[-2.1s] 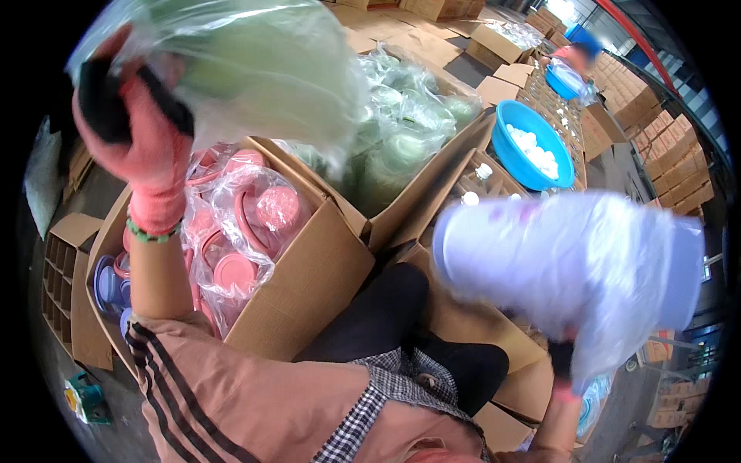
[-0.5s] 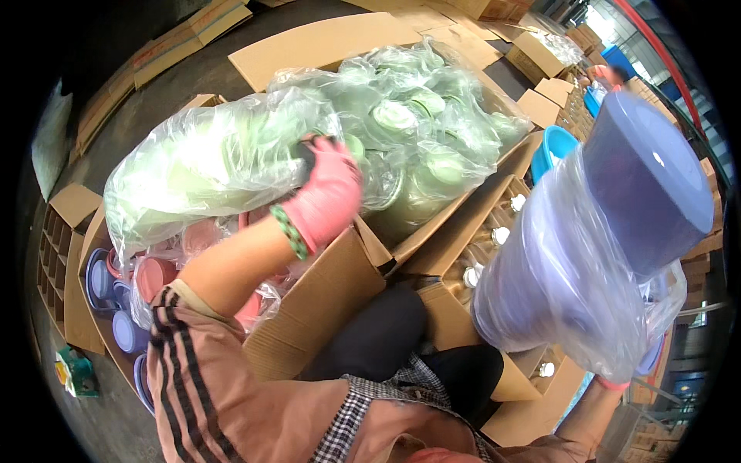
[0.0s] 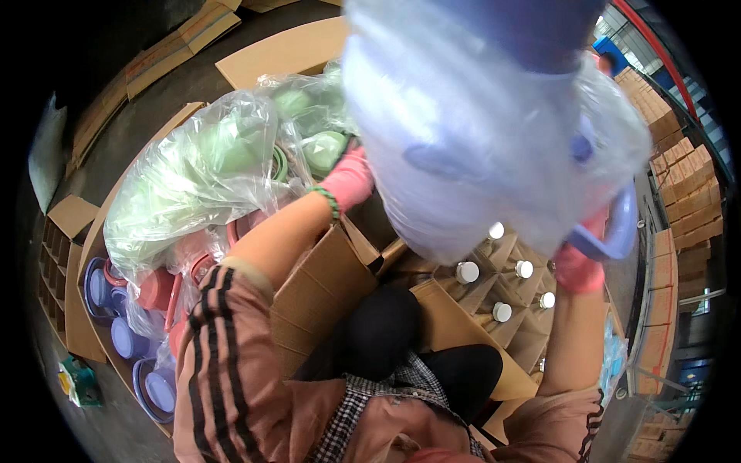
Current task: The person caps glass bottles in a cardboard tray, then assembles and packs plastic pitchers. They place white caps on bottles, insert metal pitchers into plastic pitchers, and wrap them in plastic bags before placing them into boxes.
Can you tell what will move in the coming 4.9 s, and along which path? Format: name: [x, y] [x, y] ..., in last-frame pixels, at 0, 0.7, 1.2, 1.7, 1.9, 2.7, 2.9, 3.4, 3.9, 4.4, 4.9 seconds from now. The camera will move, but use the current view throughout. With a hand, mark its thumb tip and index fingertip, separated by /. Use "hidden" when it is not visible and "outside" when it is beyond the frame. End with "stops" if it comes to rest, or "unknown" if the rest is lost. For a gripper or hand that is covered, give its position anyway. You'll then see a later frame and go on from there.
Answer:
pale green thermos body: [185, 179] [185, 179] [185, 179] [185, 179] [185, 179] [233, 180] hidden [491, 415] [467, 365] [488, 388] [486, 387]
purple thermos in plastic bag: [475, 122] [384, 190] [409, 194] [384, 208] [398, 208] stops
clear plastic bag: [191, 179] [191, 179] [191, 179] [191, 179] [191, 179] [263, 124] [663, 445] [467, 365] [427, 381] [439, 385] [442, 344]
green cup lid: [241, 137] [241, 137] [241, 137] [241, 137] [245, 127] [297, 36] hidden [577, 319] [553, 286] [579, 372] [546, 408]
left hand: [369, 184]/[377, 167] [353, 208]/[354, 175] [392, 226]/[368, 185] [369, 271]/[361, 225] [286, 193]/[261, 141] [203, 11]/[208, 17] unknown
right hand: [560, 213]/[571, 187] [432, 162]/[428, 139] [429, 169]/[420, 170] [415, 235]/[423, 212] [440, 273]/[454, 254] [458, 361]/[468, 344] [529, 318]/[579, 273] [496, 361]/[501, 349] [506, 359]/[503, 339] [547, 393]/[544, 363] [546, 414]/[561, 405]

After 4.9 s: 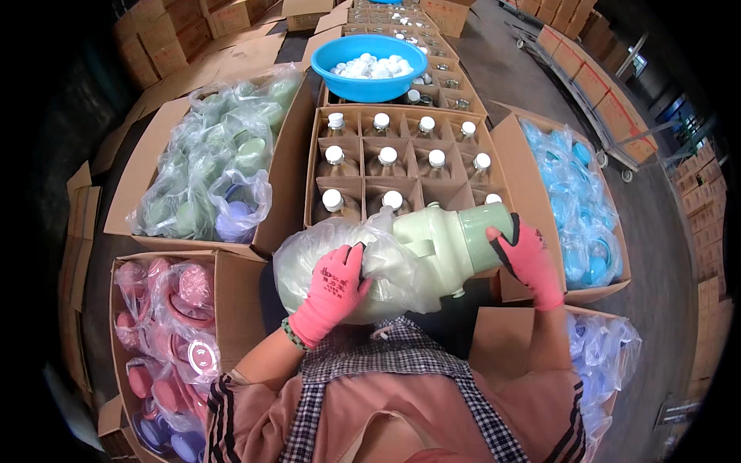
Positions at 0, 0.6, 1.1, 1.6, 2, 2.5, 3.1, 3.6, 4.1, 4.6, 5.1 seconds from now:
pale green thermos body: [388, 266] [385, 259] [386, 262] [390, 277] [392, 281] [384, 273] [411, 248] [315, 142] [365, 271] [367, 278] [352, 285]
clear plastic bag: [342, 266] [336, 267] [332, 268] [335, 269] [335, 273] [336, 272] [257, 276] [230, 281] [233, 295] stops
green cup lid: [484, 235] [483, 226] [488, 226] [496, 258] [497, 255] [489, 243] [536, 267] [340, 260] hidden hidden hidden
green base cap with black center: hidden hidden hidden hidden hidden hidden [296, 238] [296, 30] [364, 202] [368, 210] [345, 211]
left hand: [366, 279]/[357, 244] [353, 296]/[348, 262] [347, 308]/[345, 280] [348, 298]/[342, 264] [347, 305]/[341, 273] [350, 287]/[339, 255] [206, 292]/[199, 278] [170, 328]/[157, 317] [124, 327]/[108, 309] [347, 208]/[342, 187] [296, 224]/[277, 192]
right hand: [487, 240]/[505, 219] [473, 258]/[488, 204] [519, 197]/[513, 174] [521, 221]/[499, 213] [507, 294]/[508, 219] [484, 208]/[487, 203] [457, 200]/[462, 176] [353, 211]/[357, 191] [364, 340]/[363, 325] [413, 186]/[403, 172] [407, 182]/[398, 179]

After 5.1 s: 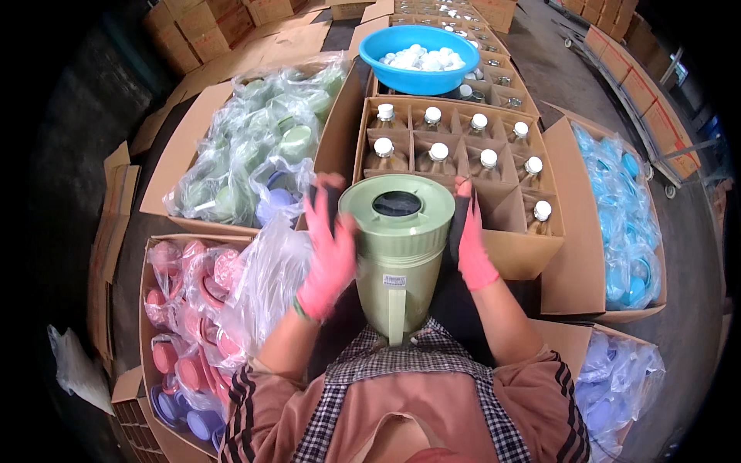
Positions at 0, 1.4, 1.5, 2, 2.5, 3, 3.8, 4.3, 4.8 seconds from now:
green base cap with black center: [397, 208] [310, 178] [277, 201] [227, 193] [295, 236] [352, 168] [401, 217] stops
silver glass liner with white cap: hidden [472, 154] [485, 116] [340, 119] [391, 200] [397, 230] hidden hidden hidden
left hand: [344, 218]/[327, 183] [298, 199]/[313, 180] [303, 189]/[322, 167] [291, 145]/[285, 134] [304, 196]/[341, 184] [302, 177]/[295, 155] [369, 250]/[352, 198] [376, 280]/[374, 230] [379, 282]/[378, 238]
right hand: [464, 183]/[453, 179] [486, 119]/[501, 100] [566, 70]/[573, 72] [409, 210]/[418, 160] [415, 223]/[417, 174] [448, 128]/[408, 149] [441, 200]/[425, 190] [440, 278]/[438, 232] [441, 274]/[432, 234]

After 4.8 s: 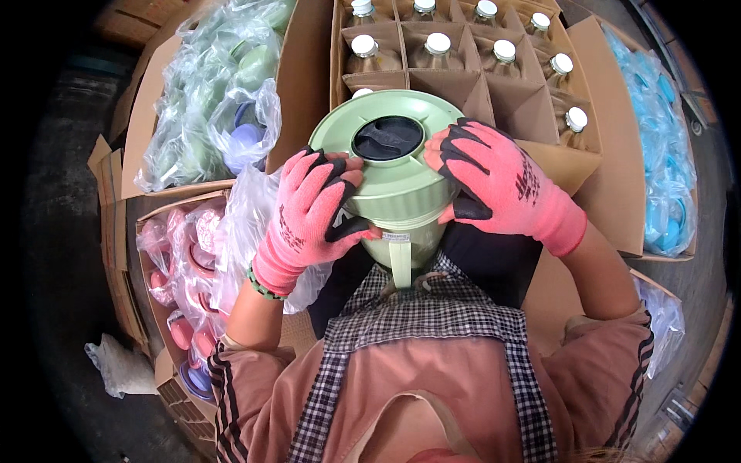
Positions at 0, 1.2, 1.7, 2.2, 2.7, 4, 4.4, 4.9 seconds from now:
pale green thermos body: [399, 243] [399, 218] [395, 216] [400, 233] [399, 239] [395, 239] [398, 239] [389, 234]
green base cap with black center: [388, 145] [369, 127] [362, 127] [372, 144] [381, 145] [386, 152] [397, 161] [386, 153]
left hand: [367, 231]/[354, 175] [272, 112]/[321, 112] [274, 112]/[316, 116] [301, 144]/[324, 129] [361, 223]/[348, 165] [318, 123]/[332, 126] [338, 123]/[352, 143] [298, 128]/[309, 122]
right hand: [451, 216]/[433, 162] [447, 85]/[425, 84] [432, 75]/[411, 84] [446, 117]/[432, 98] [442, 205]/[442, 157] [405, 78]/[388, 104] [361, 105]/[389, 121] [444, 138]/[434, 112]

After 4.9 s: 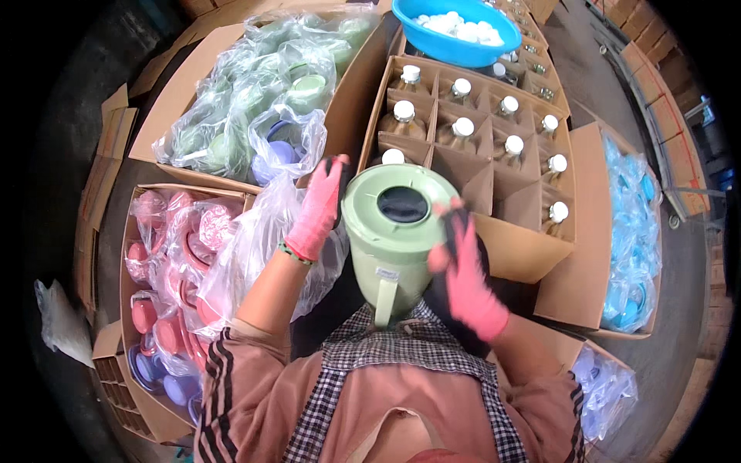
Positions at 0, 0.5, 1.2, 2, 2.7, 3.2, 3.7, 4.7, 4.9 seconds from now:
pale green thermos body: [391, 275] [410, 269] [403, 284] [388, 282] [397, 285] [403, 287] [401, 260] [468, 266] [508, 251]
clear plastic bag: [266, 249] [266, 249] [266, 249] [261, 252] [421, 171] [414, 161] [416, 174] [560, 221] [578, 273]
green base cap with black center: [402, 208] [425, 203] [445, 234] [421, 230] [416, 234] [412, 236] [410, 215] [584, 250] hidden
left hand: [347, 162]/[352, 161] [366, 186]/[362, 169] [395, 205]/[410, 191] [218, 232]/[217, 225] [335, 100]/[354, 83] [334, 253]/[331, 236] [397, 311]/[390, 303] [366, 209]/[378, 195] [375, 250]/[369, 247]
right hand: [465, 208]/[458, 186] [491, 183]/[472, 182] [458, 250]/[446, 241] [399, 251]/[408, 246] [450, 323]/[430, 298] [478, 297]/[476, 276] [437, 226]/[425, 222] [499, 266]/[501, 238] [573, 289]/[590, 267]

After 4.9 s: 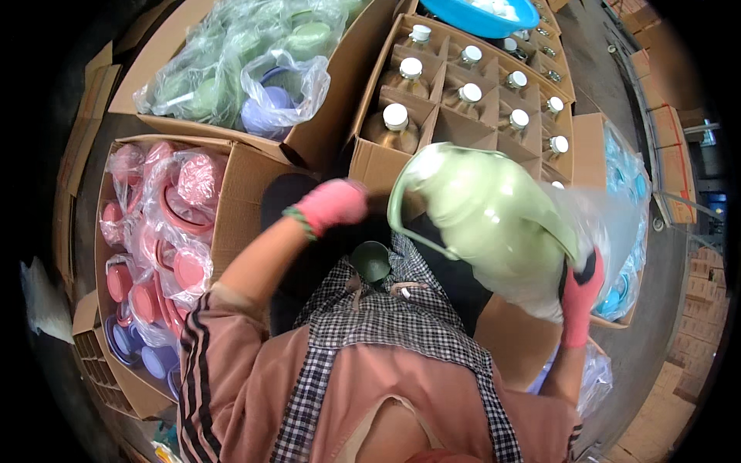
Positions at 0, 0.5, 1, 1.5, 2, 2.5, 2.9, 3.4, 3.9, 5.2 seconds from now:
pale green thermos body: [504, 220] [522, 252] [499, 207] [423, 248] [419, 288] [399, 263] [392, 230] [476, 282] [521, 318] [568, 443]
clear plastic bag: [573, 249] [524, 309] [544, 263] [474, 207] [430, 247] [426, 256] [424, 245] [470, 303] [505, 330] [551, 435]
green cup lid: [370, 262] [380, 252] [462, 76] hidden [462, 262] [378, 202] [364, 179] [524, 252] [584, 325] [597, 427]
silver glass liner with white cap: [426, 163] [514, 178] [431, 117] hidden hidden hidden hidden hidden hidden hidden
left hand: [362, 210]/[355, 206] [381, 237]/[381, 233] [404, 110]/[390, 105] [315, 329]/[241, 23] [404, 293]/[442, 198] [323, 251]/[315, 224] [297, 239]/[315, 225] [422, 210]/[443, 179] [555, 234]/[553, 220] [608, 444]/[613, 436]
right hand: [567, 264]/[585, 245] [549, 298]/[563, 290] [552, 253]/[574, 244] [461, 228]/[485, 207] [449, 252]/[466, 225] [436, 271]/[464, 231] [427, 261]/[456, 226] [456, 313]/[485, 300] [491, 329]/[502, 312] [556, 444]/[560, 441]

